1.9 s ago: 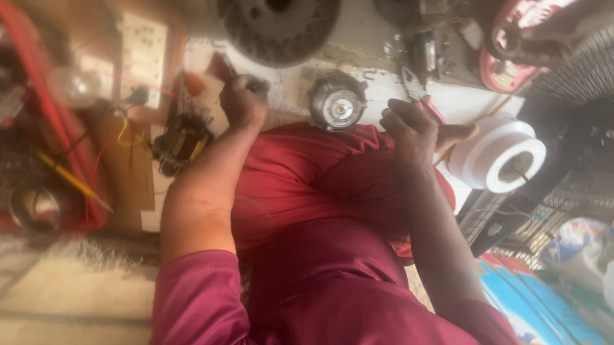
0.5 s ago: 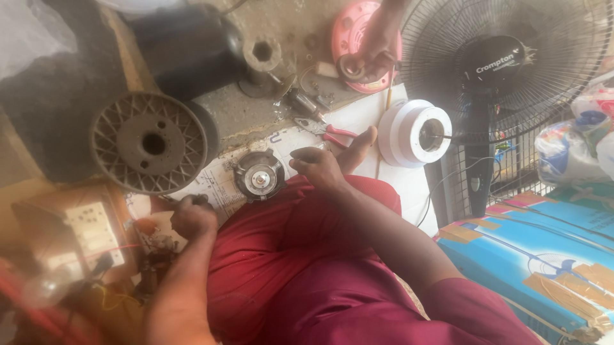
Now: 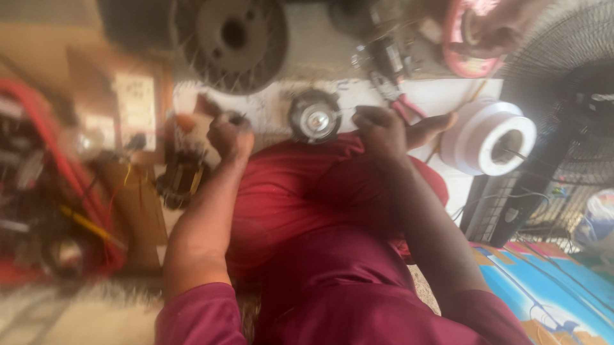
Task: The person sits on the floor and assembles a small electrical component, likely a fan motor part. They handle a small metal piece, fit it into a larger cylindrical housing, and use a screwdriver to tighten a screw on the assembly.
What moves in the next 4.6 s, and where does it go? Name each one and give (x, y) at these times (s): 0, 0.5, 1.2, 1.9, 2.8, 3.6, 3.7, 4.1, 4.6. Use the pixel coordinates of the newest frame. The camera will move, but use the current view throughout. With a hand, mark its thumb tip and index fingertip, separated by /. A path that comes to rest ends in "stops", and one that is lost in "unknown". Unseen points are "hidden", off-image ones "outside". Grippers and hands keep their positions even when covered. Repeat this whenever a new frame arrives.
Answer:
left hand: (241, 123)/(243, 119) (318, 156)/(309, 147) (323, 129)/(314, 104) (322, 126)/(314, 106) (319, 124)/(319, 105) (318, 124)/(318, 108) (319, 124)/(318, 109) (311, 123)/(313, 109) (231, 113)/(235, 110)
right hand: (356, 119)/(355, 110) (326, 160)/(316, 155) (341, 124)/(341, 121) (336, 123)/(337, 116) (330, 118)/(329, 112) (328, 116)/(336, 106) (327, 116)/(334, 110) (325, 114)/(332, 105) (350, 114)/(349, 110)

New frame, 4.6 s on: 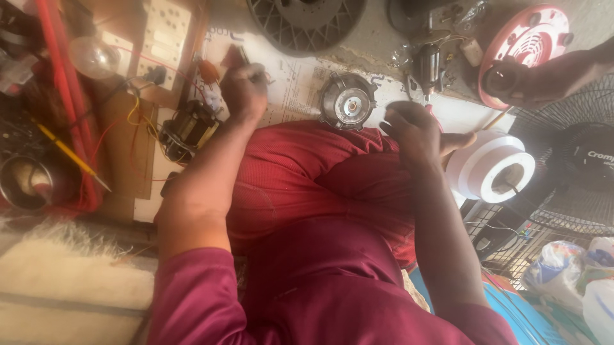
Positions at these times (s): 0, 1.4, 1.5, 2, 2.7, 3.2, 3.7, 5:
left hand: (261, 71)/(267, 69) (343, 125)/(345, 122) (347, 126)/(346, 126) (340, 108)/(333, 93) (342, 105)/(339, 96) (341, 107)/(339, 97) (339, 107)/(334, 95) (303, 84)/(303, 83)
right hand: (391, 111)/(390, 106) (360, 131)/(351, 128) (359, 130)/(351, 128) (359, 106)/(361, 96) (350, 102)/(353, 92) (352, 99)/(349, 91) (349, 97)/(359, 94) (379, 108)/(376, 108)

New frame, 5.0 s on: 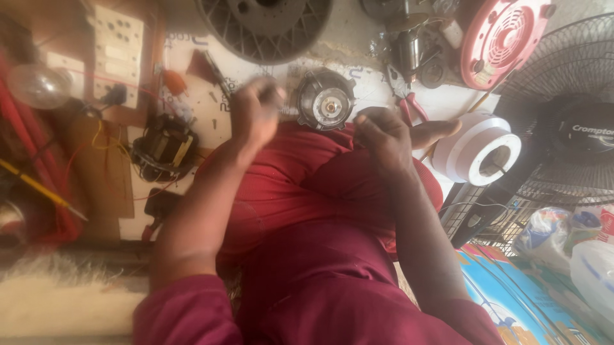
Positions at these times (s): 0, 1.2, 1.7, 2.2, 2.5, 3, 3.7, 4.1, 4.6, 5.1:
left hand: (278, 92)/(279, 90) (311, 116)/(314, 101) (312, 117)/(315, 103) (303, 106)/(302, 97) (264, 81)/(266, 77) (221, 77)/(232, 88) (218, 84)/(215, 85) (228, 88)/(220, 90) (262, 124)/(258, 121) (333, 143)/(334, 133)
right hand: (358, 114)/(355, 113) (332, 118)/(329, 110) (325, 117)/(328, 111) (347, 107)/(349, 100) (362, 111)/(363, 94) (368, 117)/(369, 105) (358, 113)/(358, 105) (358, 112)/(359, 104) (353, 127)/(342, 122) (355, 127)/(338, 126)

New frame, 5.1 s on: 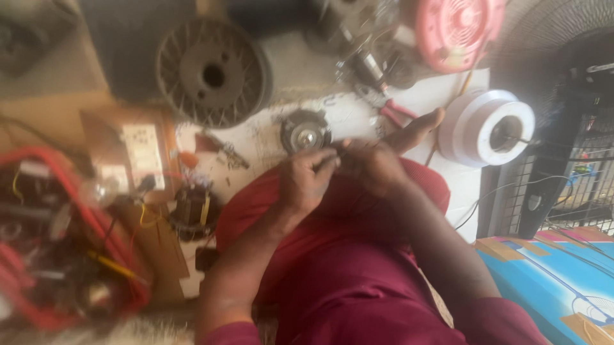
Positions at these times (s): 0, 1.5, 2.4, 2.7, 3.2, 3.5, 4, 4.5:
cylindrical metal motor housing: (305, 134) (335, 144) (366, 127) (362, 138) (343, 136) (329, 135) (311, 148) (307, 148)
left hand: (332, 158)/(330, 150) (355, 170)/(328, 118) (389, 178)/(360, 107) (387, 178)/(356, 106) (367, 144)/(327, 105) (336, 134)/(316, 103) (269, 142)/(294, 118) (263, 139)/(292, 127)
right hand: (348, 140)/(336, 144) (363, 119)/(359, 109) (414, 138)/(367, 106) (408, 146)/(362, 108) (381, 134)/(341, 113) (377, 124)/(338, 121) (357, 124)/(360, 119) (357, 129)/(363, 131)

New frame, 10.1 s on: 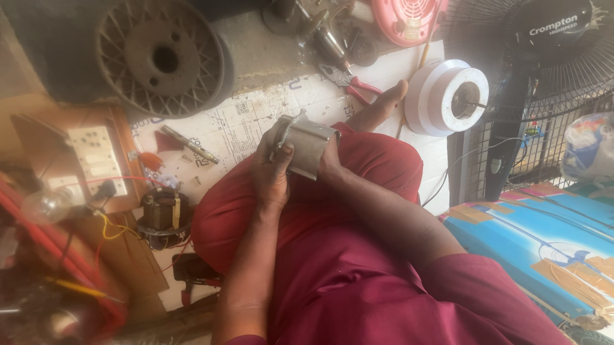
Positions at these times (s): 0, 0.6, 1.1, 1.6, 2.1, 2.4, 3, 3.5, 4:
cylindrical metal motor housing: (305, 146) (304, 147) (303, 144) (291, 139) (321, 130) (317, 131) (309, 132) (269, 138) (264, 138)
left hand: (288, 147)/(283, 123) (289, 148)/(284, 123) (290, 150)/(284, 122) (268, 149)/(267, 113) (324, 173)/(271, 101) (313, 172)/(270, 113) (288, 160)/(264, 115) (227, 131)/(241, 119) (222, 133)/(240, 118)
right hand: (320, 125)/(293, 126) (319, 125)/(294, 125) (322, 127)/(300, 127) (338, 153)/(332, 146) (361, 166)/(328, 94) (357, 161)/(317, 93) (342, 148)/(300, 105) (337, 81)/(338, 87) (328, 112)/(332, 112)

